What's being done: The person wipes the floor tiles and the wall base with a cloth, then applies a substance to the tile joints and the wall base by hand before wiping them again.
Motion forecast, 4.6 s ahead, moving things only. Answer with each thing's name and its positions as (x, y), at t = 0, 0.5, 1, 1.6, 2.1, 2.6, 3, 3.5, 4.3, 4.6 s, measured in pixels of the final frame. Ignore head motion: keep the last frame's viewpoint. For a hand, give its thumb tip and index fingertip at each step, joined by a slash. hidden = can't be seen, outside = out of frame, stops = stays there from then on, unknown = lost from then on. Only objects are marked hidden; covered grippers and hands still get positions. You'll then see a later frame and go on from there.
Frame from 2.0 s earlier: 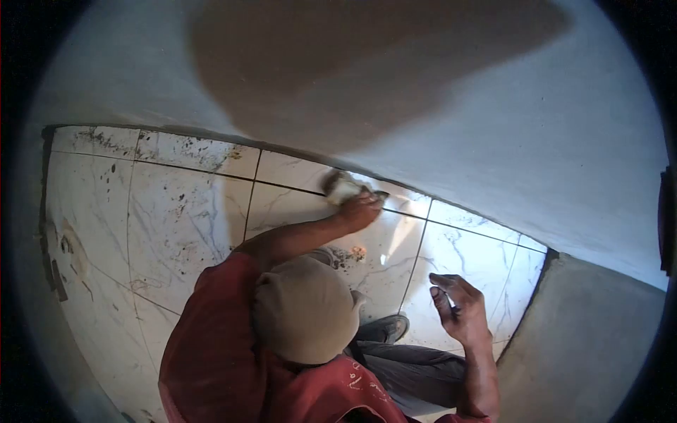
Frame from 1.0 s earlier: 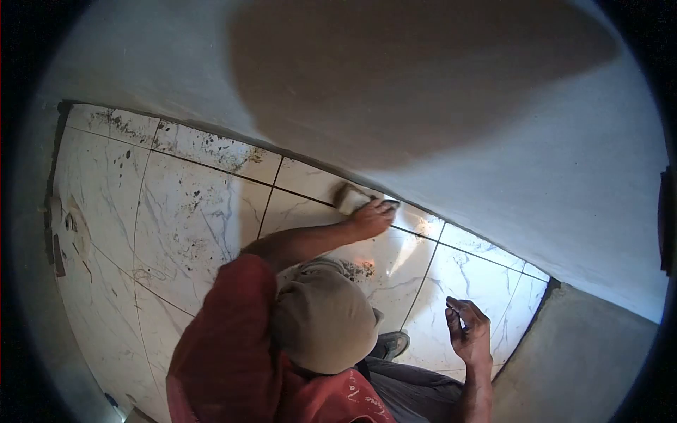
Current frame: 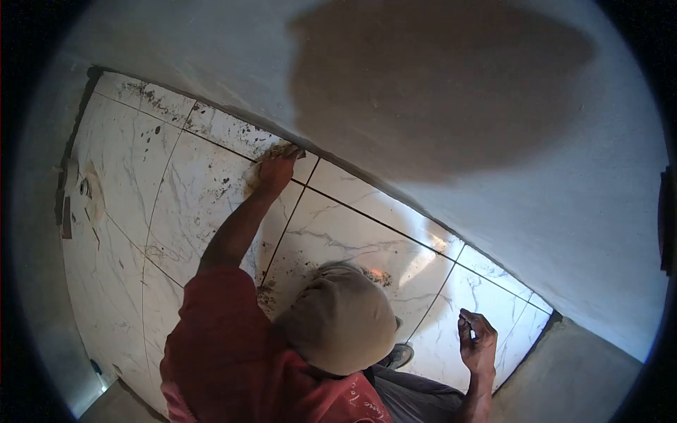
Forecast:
dirty wiping cloth: (275, 161) (284, 188) (272, 191) (275, 167) (268, 159) (272, 169) (247, 153) (259, 168) (255, 163) (262, 166)
left hand: (288, 159)/(299, 148) (300, 177)/(300, 171) (288, 179)/(291, 173) (294, 165)/(296, 159) (278, 160)/(278, 147) (283, 179)/(281, 157) (256, 162)/(254, 157) (263, 178)/(262, 166) (265, 172)/(263, 159) (268, 176)/(267, 160)
right hand: (465, 318)/(466, 311) (468, 327)/(469, 320) (465, 323)/(466, 315) (460, 315)/(461, 307) (464, 326)/(464, 318) (458, 319)/(458, 310) (459, 310)/(459, 302) (461, 311)/(460, 303) (466, 312)/(466, 304) (456, 305)/(454, 297)

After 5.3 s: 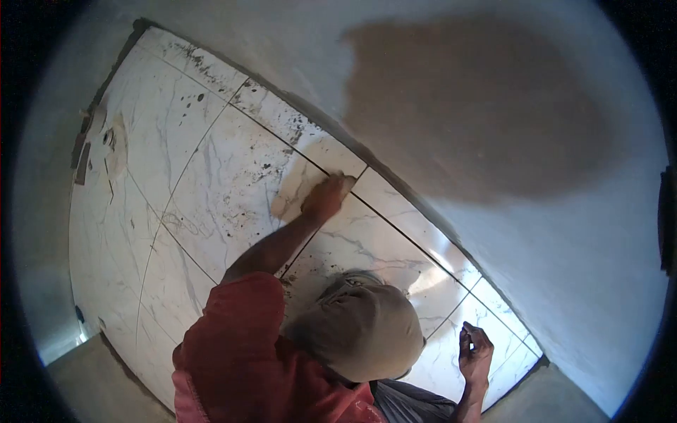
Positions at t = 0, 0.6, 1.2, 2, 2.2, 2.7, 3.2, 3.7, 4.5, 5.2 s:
dirty wiping cloth: (334, 186) (275, 147) (221, 174) (283, 240) (293, 217) (230, 194) (225, 195) (230, 209) (230, 208) (226, 196)
left hand: (331, 186)/(332, 170) (279, 150)/(278, 137) (230, 178)/(223, 166) (280, 244)/(280, 230) (294, 229)/(292, 213) (232, 200)/(222, 193) (226, 196)/(218, 187) (231, 205)/(222, 195) (231, 201)/(219, 194) (230, 192)/(221, 191)
right hand: (467, 333)/(468, 324) (467, 319)/(468, 313) (469, 322)/(469, 315) (463, 324)/(463, 318) (461, 318)/(461, 312) (462, 325)/(462, 318) (461, 318)/(461, 310) (464, 318)/(463, 311) (469, 329)/(469, 322) (465, 328)/(465, 321)

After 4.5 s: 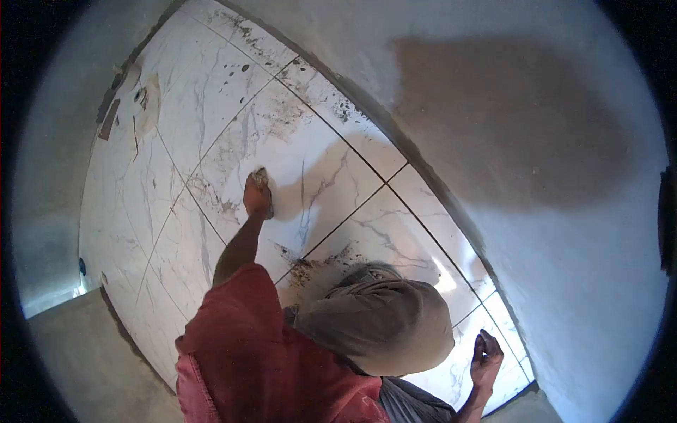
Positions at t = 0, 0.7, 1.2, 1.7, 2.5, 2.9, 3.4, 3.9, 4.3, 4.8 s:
dirty wiping cloth: (261, 182) (260, 168) (251, 157) (226, 129) (266, 127) (318, 108) (293, 117) (275, 76) (269, 77) (277, 87)
left hand: (264, 174)/(252, 166) (265, 165)/(256, 163) (252, 155)/(241, 148) (229, 127)/(220, 123) (223, 164)/(217, 166) (204, 217)/(195, 231) (209, 221)/(199, 232) unknown
right hand: (481, 338)/(482, 330) (478, 336)/(479, 329) (463, 308)/(464, 306) (420, 174)/(410, 162) (262, 156)/(257, 132) (316, 131)/(307, 108) (294, 135)/(284, 123) (283, 87)/(268, 74) (284, 87)/(264, 79) (291, 97)/(274, 89)

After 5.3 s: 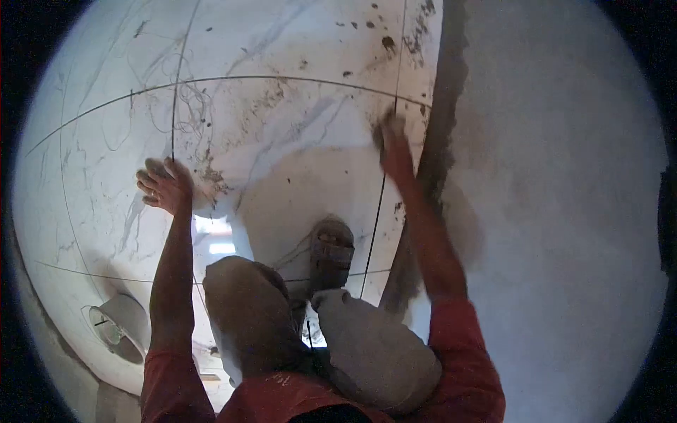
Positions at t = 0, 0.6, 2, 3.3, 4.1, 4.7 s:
dirty wiping cloth: (388, 131) (375, 149) (383, 88) (397, 101) (401, 108) (399, 101)
right hand: (386, 157)/(385, 129) (374, 169)/(371, 146) (372, 111)/(369, 93) (385, 116)/(392, 101) (393, 117)/(395, 103) (395, 111)/(397, 99)

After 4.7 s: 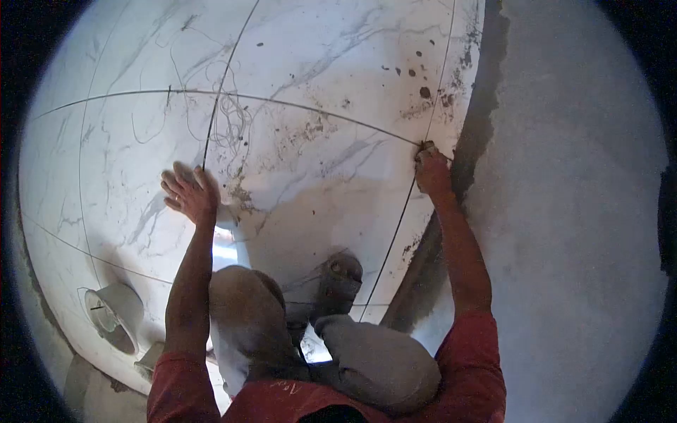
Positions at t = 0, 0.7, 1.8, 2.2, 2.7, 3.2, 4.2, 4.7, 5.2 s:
dirty wiping cloth: (425, 152) (430, 150) (448, 160) (436, 164) (446, 161) (437, 173) (450, 159) (430, 155) (439, 177)
right hand: (421, 161)/(424, 150) (421, 157)/(426, 145) (435, 167)/(440, 157) (424, 179)/(430, 165) (434, 172)/(444, 160) (434, 174)/(440, 162) (434, 164)/(438, 161) (426, 164)/(430, 156) (431, 182)/(444, 164)

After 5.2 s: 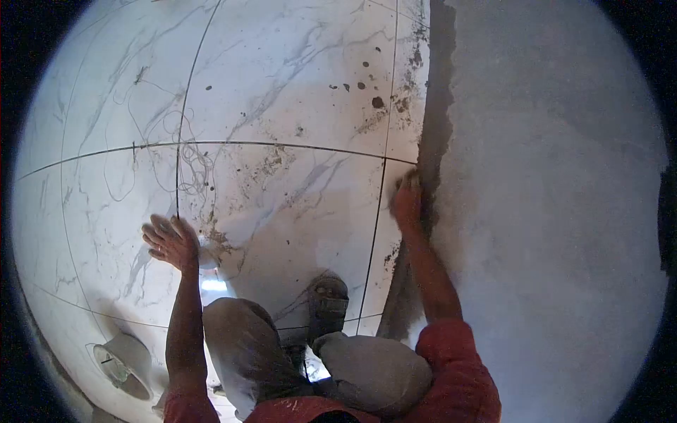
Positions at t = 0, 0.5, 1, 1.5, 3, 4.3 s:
dirty wiping cloth: (406, 184) (387, 267) (404, 191) (406, 185) (375, 329) (408, 168)
right hand: (398, 190)/(408, 170) (383, 268)/(392, 252) (396, 200)/(407, 180) (396, 191)/(402, 182) (374, 324)/(378, 310) (403, 165)/(411, 145)

